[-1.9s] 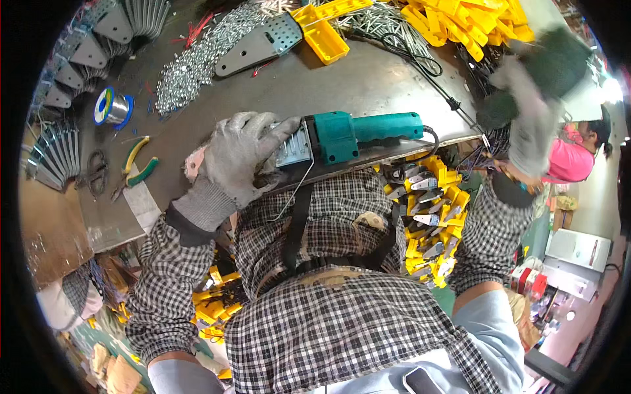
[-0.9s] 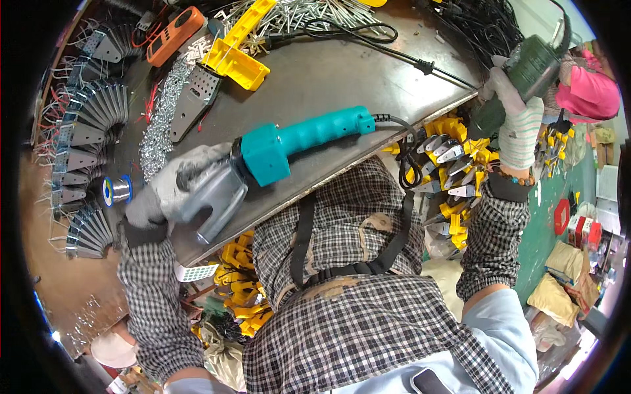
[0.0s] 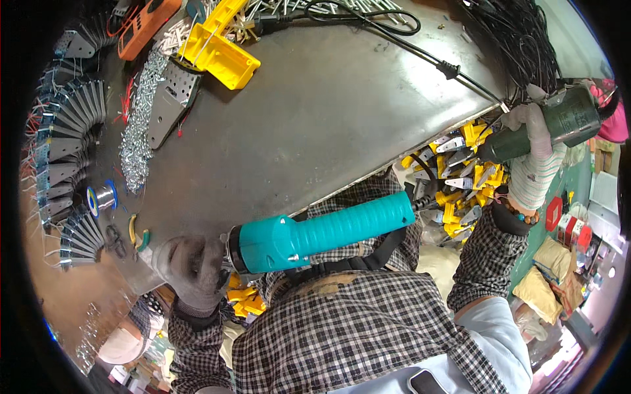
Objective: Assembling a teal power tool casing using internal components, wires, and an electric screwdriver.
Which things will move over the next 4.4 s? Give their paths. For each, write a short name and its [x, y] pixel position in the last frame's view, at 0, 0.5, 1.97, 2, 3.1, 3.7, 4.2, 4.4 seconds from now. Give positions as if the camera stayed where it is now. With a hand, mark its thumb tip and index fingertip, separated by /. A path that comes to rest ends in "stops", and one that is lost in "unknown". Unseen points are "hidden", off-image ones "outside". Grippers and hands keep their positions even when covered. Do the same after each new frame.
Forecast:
teal power tool with clear guard and cord: [276, 244] [275, 255] [270, 188] [272, 188] [253, 154] [243, 157] [242, 165] [243, 165]
dark green electric screwdriver: [542, 126] [538, 125] [123, 238] [121, 240] [413, 40] [411, 36] [411, 41] [411, 42]
left hand: [225, 255]/[201, 230] [228, 260]/[206, 250] [283, 207]/[259, 169] [284, 206]/[260, 169] [196, 208]/[202, 159] [176, 209]/[185, 162] [186, 216]/[194, 170] [180, 175]/[193, 162]
right hand: [527, 105]/[531, 85] [522, 107]/[526, 86] [135, 204]/[125, 164] [136, 206]/[125, 171] [404, 53]/[419, 22] [402, 54]/[420, 20] [405, 57]/[422, 22] [406, 58]/[423, 23]

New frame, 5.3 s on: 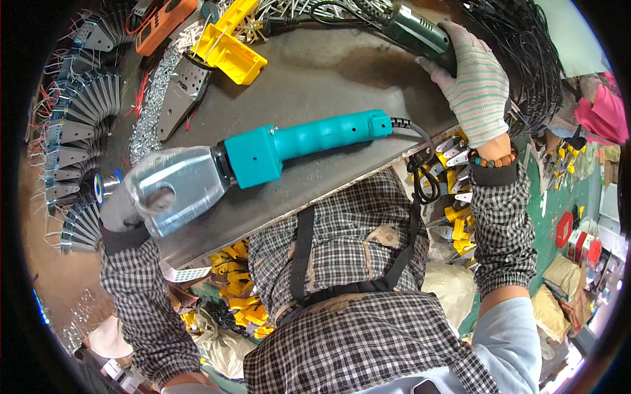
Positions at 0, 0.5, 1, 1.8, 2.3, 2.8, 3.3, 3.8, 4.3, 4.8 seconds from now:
teal power tool with clear guard and cord: [254, 158] [262, 124] [260, 136] [262, 168] [259, 154] [259, 153] [261, 158] [268, 162] stops
left hand: [172, 198]/[174, 158] [168, 148]/[179, 119] [168, 177]/[180, 152] [214, 197]/[218, 157] [209, 200]/[207, 161] [203, 209]/[203, 161] [195, 205]/[195, 162] [196, 185]/[209, 167] [186, 204]/[187, 166] [195, 205]/[190, 161]
right hand: [428, 60]/[442, 24] [430, 62]/[447, 25] [426, 61]/[444, 25] [430, 56]/[445, 32] [428, 56]/[446, 34] [427, 54]/[446, 35] [352, 127]/[349, 81] [340, 157]/[341, 122] [330, 156]/[332, 120] [326, 150]/[333, 118]

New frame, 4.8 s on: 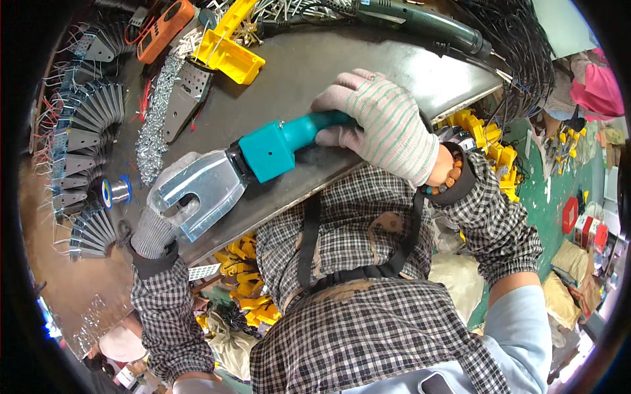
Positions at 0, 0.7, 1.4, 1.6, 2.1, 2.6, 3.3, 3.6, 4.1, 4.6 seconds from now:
teal power tool with clear guard and cord: [267, 153] [263, 148] [267, 149] [265, 152] [268, 157] [282, 170] [313, 127] [324, 126] [332, 114] [337, 122]
dark green electric screwdriver: [419, 20] [419, 20] [419, 20] [419, 20] [419, 20] [410, 12] [478, 69] [480, 106] [487, 84] [503, 113]
left hand: [199, 202]/[192, 161] [195, 196]/[188, 157] [207, 199]/[209, 163] [207, 202]/[212, 165] [227, 214]/[221, 163] [278, 144]/[279, 110] [344, 143]/[314, 112] [346, 139]/[319, 112] [342, 129]/[323, 93] [347, 134]/[324, 109]
right hand: [323, 138]/[327, 108] [329, 139]/[322, 109] [366, 127]/[358, 81] [358, 133]/[348, 89] [338, 137]/[328, 110] [422, 33]/outside [403, 50]/[432, 7] [379, 141]/[390, 103] [384, 88]/[393, 56] [397, 121]/[401, 89]

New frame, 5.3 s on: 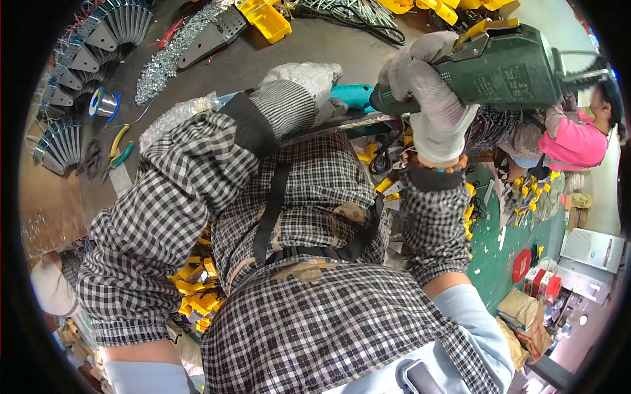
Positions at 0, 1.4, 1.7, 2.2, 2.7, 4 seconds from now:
teal power tool with clear guard and cord: [333, 98] [274, 81] [276, 90] [297, 114] [303, 118] [306, 118]
dark green electric screwdriver: [468, 77] [510, 126] [506, 120] outside [430, 46] [410, 45]
left hand: [342, 107]/[325, 84] [283, 84]/[293, 72] [290, 104]/[295, 63] [295, 125]/[277, 75] [266, 165]/[244, 103] [268, 152]/[257, 105]
right hand: [401, 71]/[408, 58] [506, 118]/[494, 89] [503, 116]/[491, 85] outside [457, 17]/[441, 18] [417, 15]/[417, 27]

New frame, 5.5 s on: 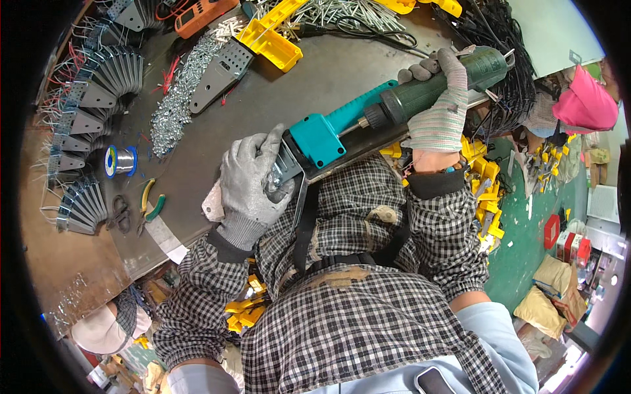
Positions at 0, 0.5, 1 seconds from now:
dark green electric screwdriver: [436, 89] [434, 93] [431, 75]
right hand: [445, 53]/[443, 63] [441, 54]/[443, 64] [434, 33]/[429, 40]

